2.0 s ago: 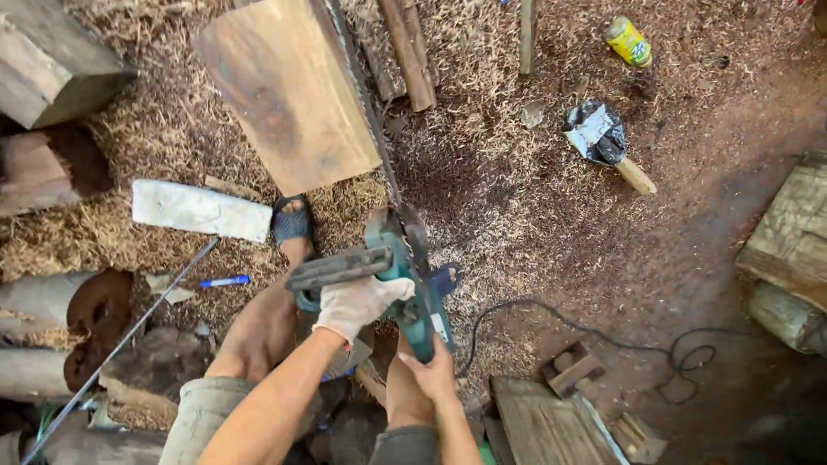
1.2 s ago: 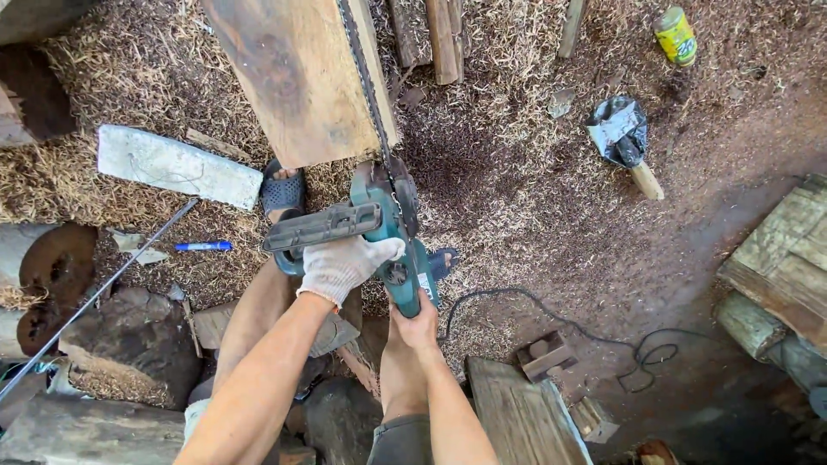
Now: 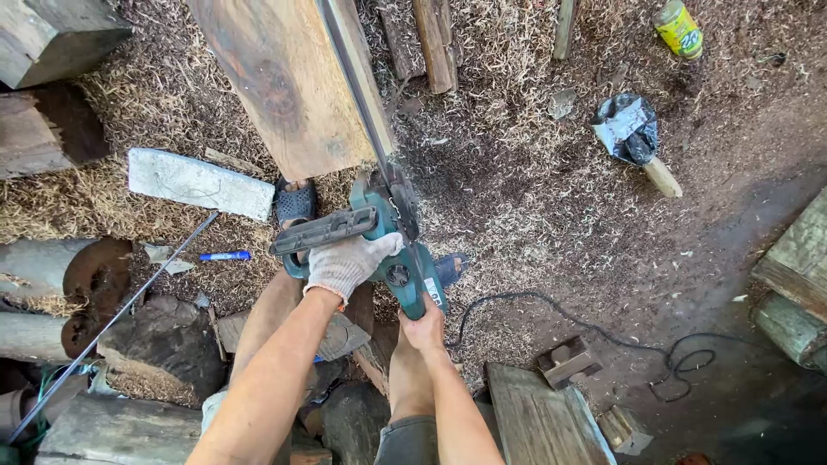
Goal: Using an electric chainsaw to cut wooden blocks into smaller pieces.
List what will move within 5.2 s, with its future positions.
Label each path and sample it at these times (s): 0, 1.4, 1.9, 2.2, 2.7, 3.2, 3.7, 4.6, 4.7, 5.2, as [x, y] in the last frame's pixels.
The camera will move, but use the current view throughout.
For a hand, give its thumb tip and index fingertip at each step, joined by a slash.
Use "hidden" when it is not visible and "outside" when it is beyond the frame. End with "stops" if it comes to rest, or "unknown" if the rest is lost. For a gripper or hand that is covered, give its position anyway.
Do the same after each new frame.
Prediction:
teal electric chainsaw: [388, 229] [386, 223] [388, 223] [400, 219] [402, 209] [395, 210] [394, 209] [401, 219] [395, 218] [401, 210]
left hand: [401, 241]/[368, 215] [399, 230]/[357, 209] [403, 227]/[359, 204] [416, 218]/[369, 204] [414, 214]/[364, 207] [408, 211]/[356, 205] [403, 206]/[358, 206] [399, 198]/[356, 211] [396, 198]/[355, 211] [405, 234]/[353, 220]
right hand: [401, 310]/[413, 290] [398, 314]/[410, 295] [399, 314]/[412, 295] [421, 306]/[433, 288] [424, 291]/[439, 274] [425, 285]/[436, 275] [420, 291]/[434, 272] [420, 296]/[427, 282] stops

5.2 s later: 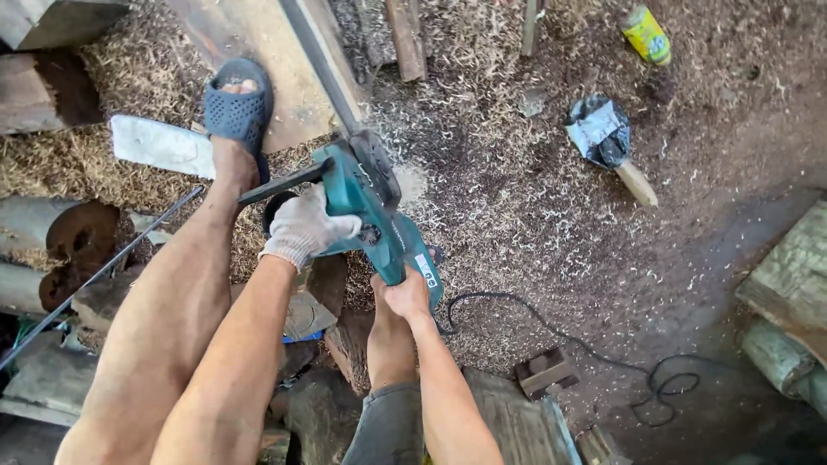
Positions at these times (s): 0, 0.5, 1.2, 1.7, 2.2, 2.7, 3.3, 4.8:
left hand: [361, 215]/[313, 201] [337, 214]/[330, 206] [336, 211]/[332, 205] [334, 214]/[331, 209] [335, 214]/[332, 211] [332, 216]/[328, 212] [336, 219]/[324, 208] [350, 224]/[328, 196]
right hand: [377, 278]/[391, 269] [374, 277]/[387, 274] [380, 282]/[388, 275] [387, 290]/[394, 279] [386, 294]/[394, 283] [387, 296]/[394, 284] [381, 287]/[391, 275] [375, 281]/[383, 263]

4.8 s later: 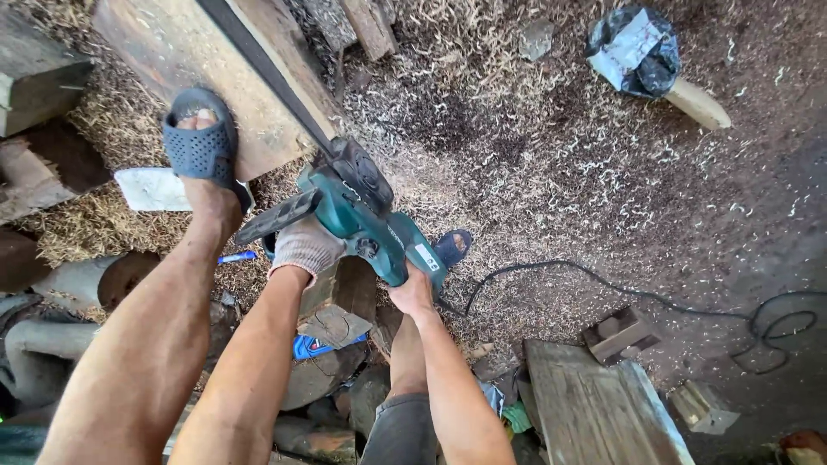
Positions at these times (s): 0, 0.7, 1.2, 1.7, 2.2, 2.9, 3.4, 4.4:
left hand: [343, 234]/[317, 210] [333, 248]/[317, 239] [327, 246]/[318, 238] [330, 251]/[318, 239] [330, 251]/[319, 239] [329, 254]/[314, 244] [330, 256]/[312, 243] [341, 243]/[328, 238]
right hand: [389, 280]/[395, 260] [387, 299]/[393, 279] [388, 304]/[396, 278] [388, 308]/[393, 287] [387, 312]/[393, 292] [384, 317]/[393, 300] [378, 320]/[393, 301] [361, 318]/[392, 297]

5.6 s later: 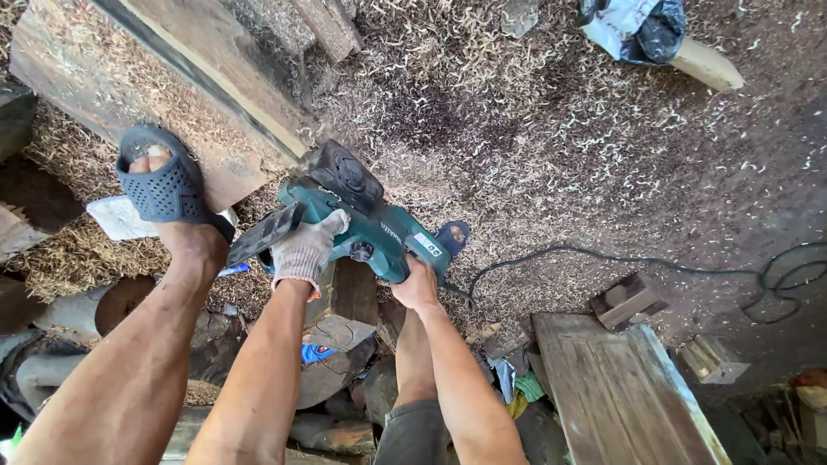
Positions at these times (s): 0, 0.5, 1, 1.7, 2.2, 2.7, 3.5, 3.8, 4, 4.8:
teal electric chainsaw: [344, 207] [345, 225] [341, 228] [347, 216] [348, 202] [343, 210] [345, 217] [347, 218] [349, 217] [351, 193]
left hand: [345, 214]/[315, 220] [345, 223]/[312, 224] [338, 224]/[314, 233] [350, 222]/[320, 233] [351, 207]/[319, 219] [347, 211]/[323, 222] [346, 218]/[328, 231] [346, 219]/[324, 233] [350, 218]/[323, 226] [352, 193]/[327, 210]
right hand: [392, 278]/[399, 260] [394, 297]/[400, 276] [388, 314]/[394, 290] [393, 299]/[405, 273] [397, 272]/[402, 252] [395, 287]/[403, 270] [392, 299]/[403, 275] [392, 302]/[403, 279] [393, 297]/[404, 273] [401, 259]/[406, 241]

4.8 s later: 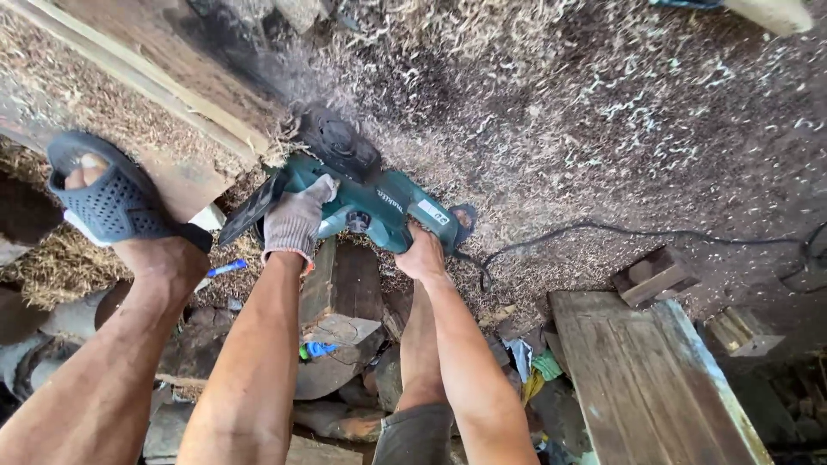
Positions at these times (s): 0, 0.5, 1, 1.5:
teal electric chainsaw: [336, 178] [350, 193] [522, 194] [508, 264]
left hand: [335, 179]/[311, 199] [359, 212]/[342, 225] [535, 233]/[492, 213] [505, 314]/[464, 269]
right hand: [399, 248]/[403, 228] [407, 260]/[418, 233] [536, 284]/[532, 263] [545, 189]/[527, 191]

